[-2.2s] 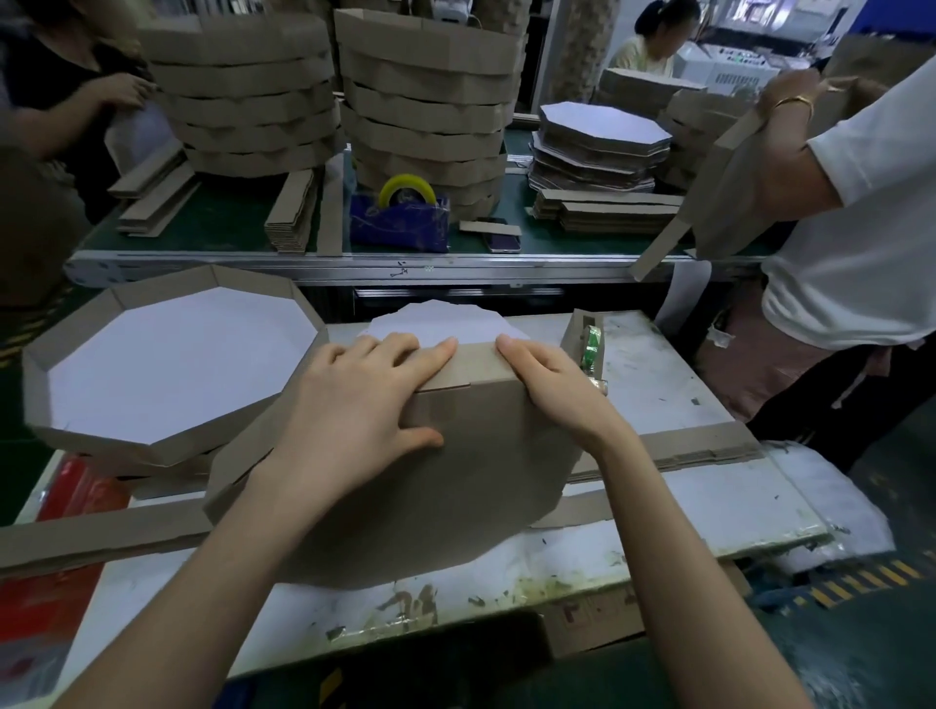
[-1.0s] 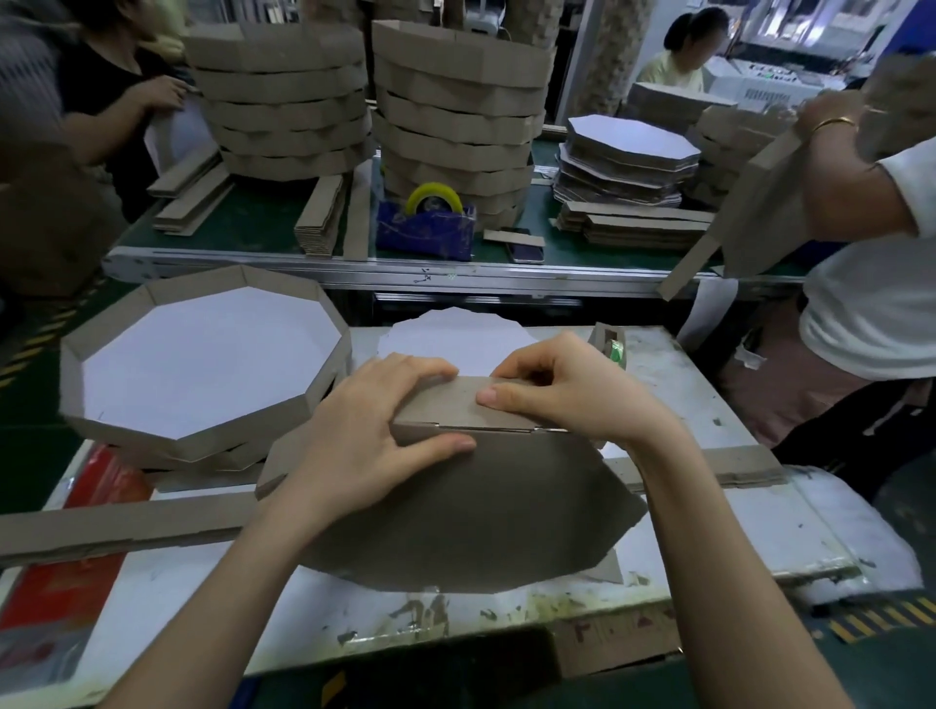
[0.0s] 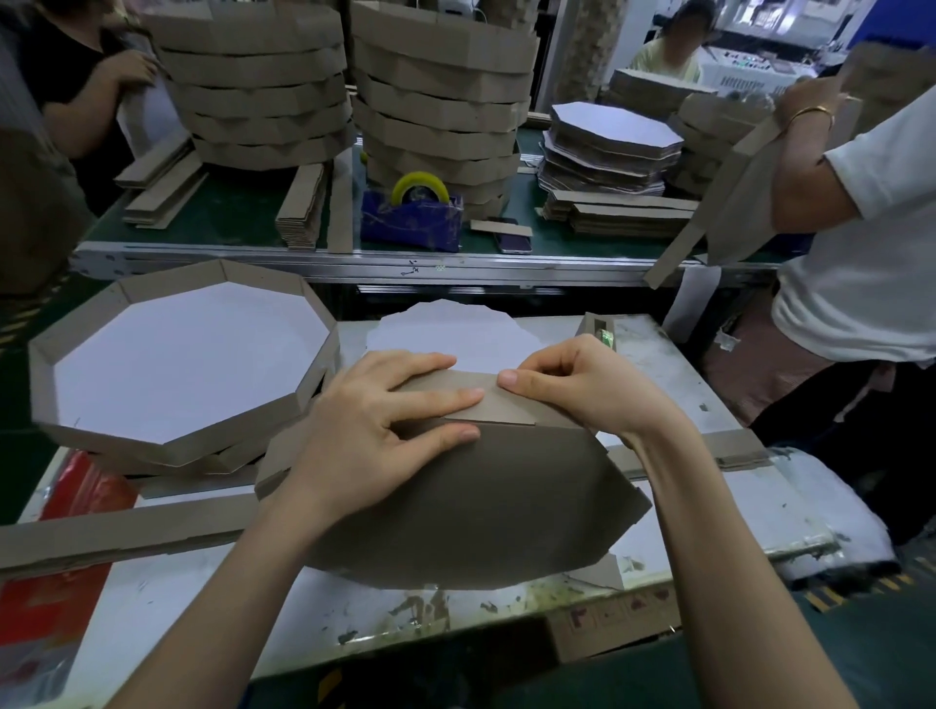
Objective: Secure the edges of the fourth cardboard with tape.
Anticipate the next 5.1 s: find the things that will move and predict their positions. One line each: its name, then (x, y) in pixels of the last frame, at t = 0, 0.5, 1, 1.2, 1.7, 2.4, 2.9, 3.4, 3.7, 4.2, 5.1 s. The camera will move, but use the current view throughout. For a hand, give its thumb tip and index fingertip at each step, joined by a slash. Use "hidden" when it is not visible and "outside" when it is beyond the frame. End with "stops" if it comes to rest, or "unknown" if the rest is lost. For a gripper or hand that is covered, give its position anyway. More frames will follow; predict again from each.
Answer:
polygonal cardboard tray: (456, 482) (471, 466) (517, 443) (526, 438) (532, 436) (524, 441) (479, 466) (457, 478) (446, 490) (436, 500) (460, 481)
piece of clear tape: hidden hidden hidden hidden hidden (612, 405) (554, 297) (496, 362) (499, 386) (500, 400) hidden
left hand: (476, 426)/(480, 383) (494, 395)/(505, 368) (553, 366)/(559, 351) (557, 359)/(558, 344) (564, 356)/(562, 341) (550, 359)/(550, 344) (491, 386)/(498, 363) (496, 396)/(462, 319) (491, 397)/(488, 335) (482, 403)/(487, 360) (506, 417)/(476, 349)
right hand: (499, 371)/(505, 398) (579, 328)/(567, 327) (598, 387)/(604, 388) (594, 389)/(597, 391) (611, 371)/(604, 377) (613, 407)/(609, 417) (564, 283)/(555, 280) (499, 327)/(528, 290) (513, 363)/(531, 322) (501, 403)/(530, 340) (611, 343)/(594, 324)

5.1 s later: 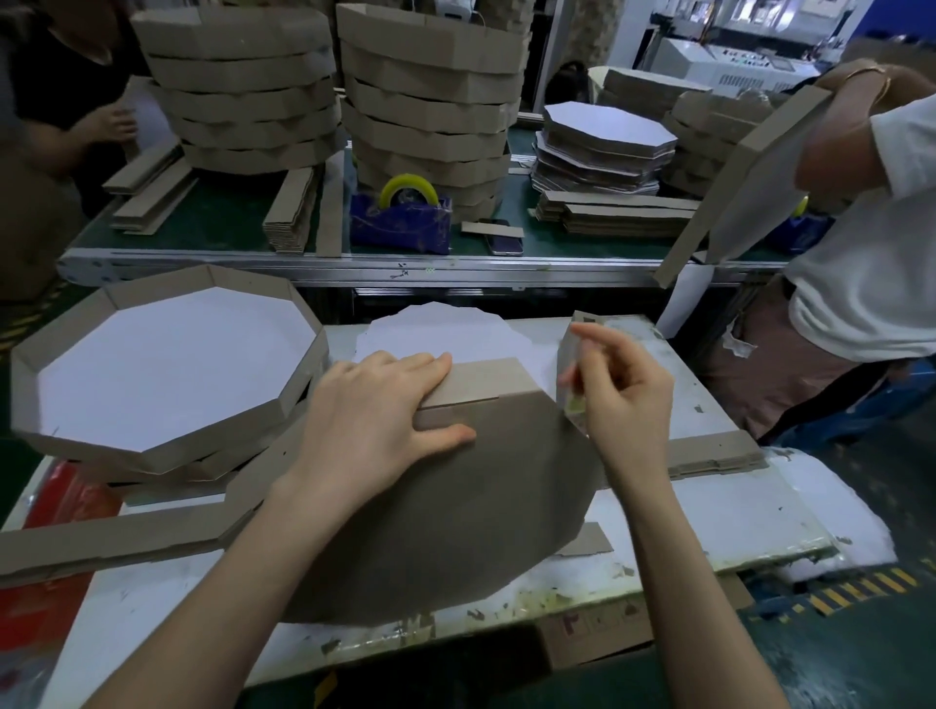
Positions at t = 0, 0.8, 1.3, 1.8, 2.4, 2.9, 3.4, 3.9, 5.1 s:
polygonal cardboard tray: (431, 490) (459, 481) (452, 488) (443, 486) (432, 489) (453, 489) (507, 478) (533, 462) (518, 476)
left hand: (478, 424)/(450, 354) (535, 431)/(501, 322) (442, 445)/(415, 337) (451, 436)/(446, 365) (441, 422)/(449, 369) (473, 412)/(497, 383) (538, 406)/(554, 383) (559, 387)/(567, 364) (536, 394)/(540, 368)
right hand: (587, 347)/(569, 328) (541, 368)/(567, 421) (494, 374)/(488, 375) (489, 357)/(506, 386) (474, 366)/(486, 388) (522, 331)/(514, 352) (603, 381)/(600, 379) (583, 392)/(586, 390) (603, 421)/(603, 431)

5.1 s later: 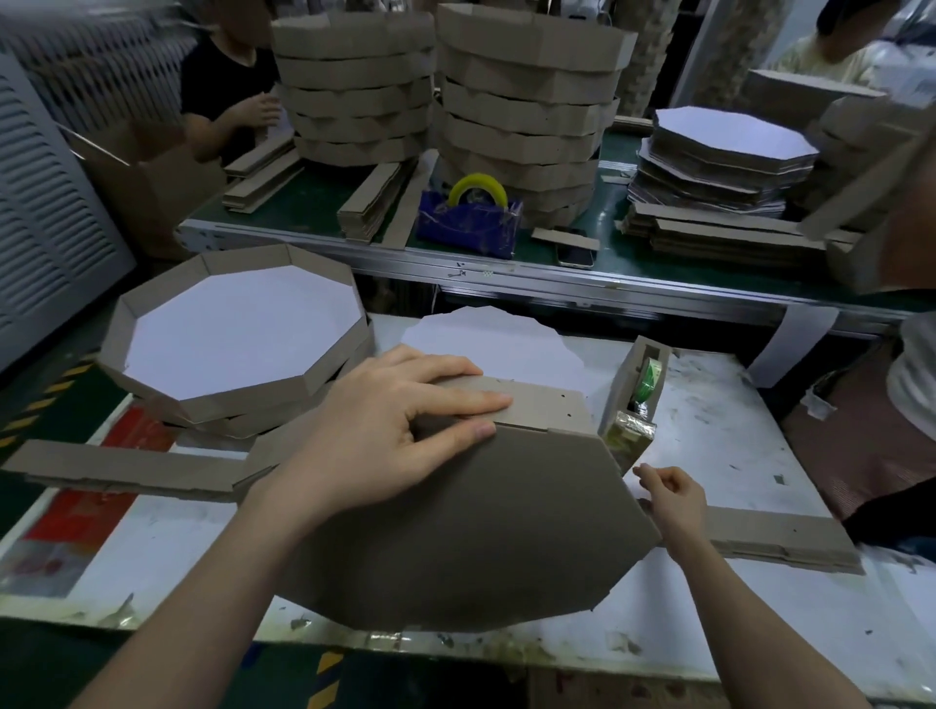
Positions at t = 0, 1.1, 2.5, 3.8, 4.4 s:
polygonal cardboard tray: (450, 506) (356, 519) (359, 518) (353, 526) (374, 524)
piece of clear tape: (638, 468) (445, 386) (465, 391) (435, 415) (452, 416)
left hand: (488, 418)/(513, 390) (423, 429)/(419, 313) (422, 432)/(442, 359) (415, 428)/(453, 401) (449, 396)/(467, 401)
right hand: (640, 466)/(638, 478) (459, 380)/(440, 397) (479, 414)/(469, 393) (446, 433)/(510, 363) (448, 442)/(533, 366)

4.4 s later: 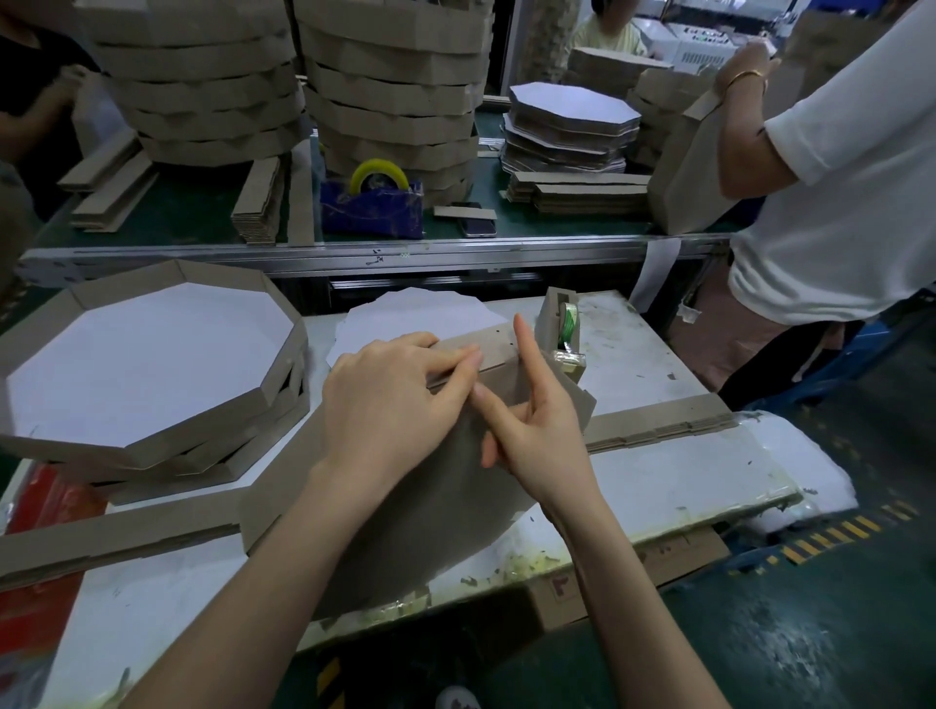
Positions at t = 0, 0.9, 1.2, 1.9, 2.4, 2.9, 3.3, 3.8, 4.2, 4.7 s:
polygonal cardboard tray: (431, 474) (429, 472) (429, 478) (415, 460) (415, 462) (430, 448) (475, 426) (503, 411) stops
left hand: (475, 345)/(479, 351) (480, 430)/(449, 310) (530, 405)/(499, 288) (413, 426)/(375, 326) (432, 409)/(432, 360) (475, 387)/(482, 354) (512, 369)/(520, 337) (534, 348)/(530, 326) (544, 345)/(538, 326) (532, 350)/(528, 330)
right hand: (473, 388)/(525, 309) (511, 333)/(486, 333) (504, 327)/(523, 375) (437, 351)/(443, 364) (453, 348)/(449, 359) (518, 291)/(506, 305) (569, 351)/(571, 351) (560, 357)/(564, 360) (575, 355)/(567, 358) (578, 386)/(573, 399)

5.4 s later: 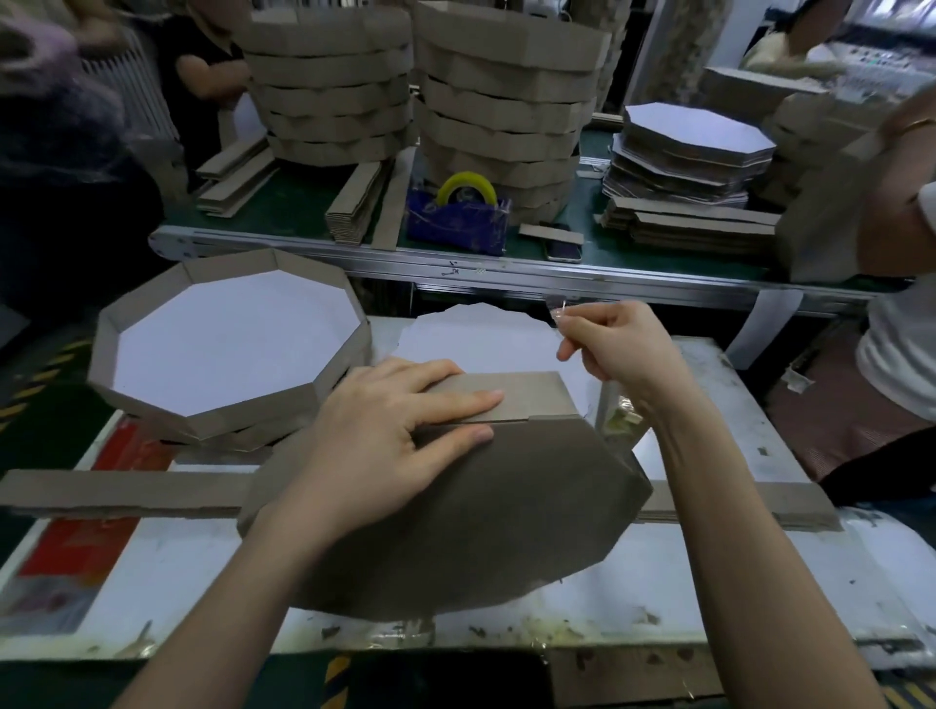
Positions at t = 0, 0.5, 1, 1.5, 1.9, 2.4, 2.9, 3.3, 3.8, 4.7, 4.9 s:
polygonal cardboard tray: (446, 494) (423, 509) (410, 513) (410, 518) (413, 516) (428, 509) (427, 501) (411, 494) (451, 473) (432, 479) (438, 475)
piece of clear tape: (560, 317) (482, 381) (500, 421) (500, 423) (487, 423) (512, 415) (498, 400) hidden hidden hidden hidden
left hand: (484, 422)/(498, 381) (496, 431)/(446, 301) (488, 432)/(476, 324) (483, 434)/(506, 391) (484, 430)/(510, 378) (532, 397)/(534, 386) (503, 429)/(500, 370) (537, 435)/(505, 337) (459, 432)/(444, 297) (460, 425)/(483, 387) (462, 425)/(489, 380)
right hand: (562, 316)/(549, 320) (475, 332)/(500, 273) (502, 409)/(533, 351) (499, 441)/(538, 371) (491, 432)/(551, 346) (492, 453)/(552, 349) (598, 356)/(588, 324) (527, 354)/(522, 398) (545, 363)/(558, 407) (504, 377)/(498, 387) (507, 363)/(509, 380)

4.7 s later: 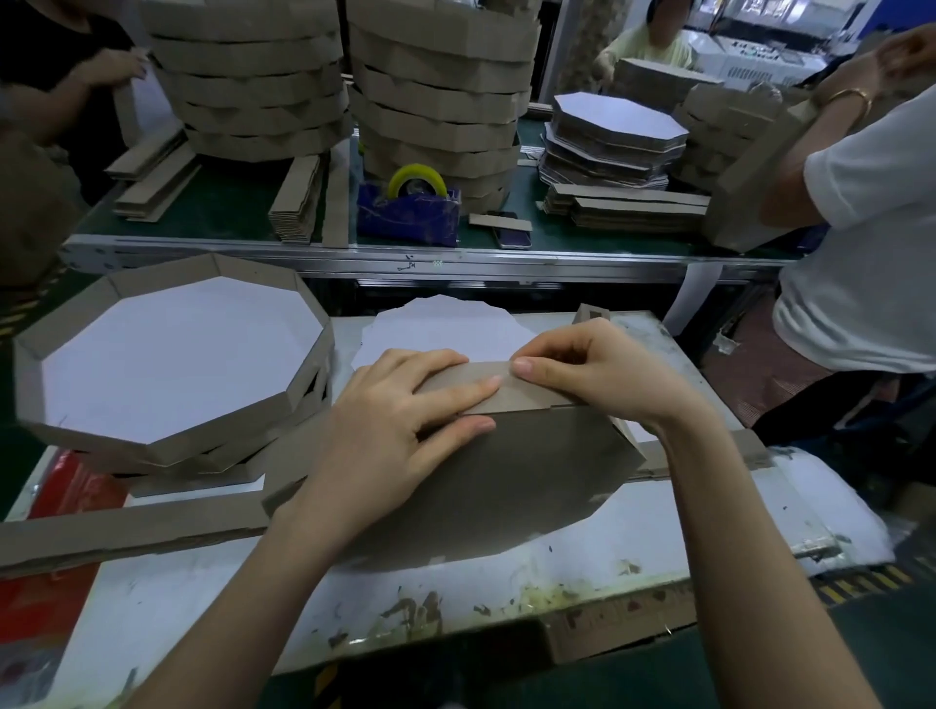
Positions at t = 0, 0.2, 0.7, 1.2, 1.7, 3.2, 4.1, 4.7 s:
polygonal cardboard tray: (456, 468) (460, 464) (464, 469) (498, 460) (538, 443) (503, 458) (477, 481) (475, 487)
piece of clear tape: hidden hidden hidden hidden hidden (574, 345) (527, 386) (528, 406)
left hand: (483, 413)/(493, 374) (484, 412)/(498, 368) (495, 409)/(514, 384) (537, 405)/(554, 387) (560, 386)/(570, 367) (520, 396)/(523, 373) (515, 400)/(510, 329) (508, 401)/(529, 365)
right hand: (511, 363)/(503, 373) (512, 350)/(511, 366) (510, 364)/(510, 382) (607, 349)/(598, 351) (597, 382)/(599, 384) (571, 331)/(583, 305) (577, 407)/(540, 404) (555, 429)/(524, 423)

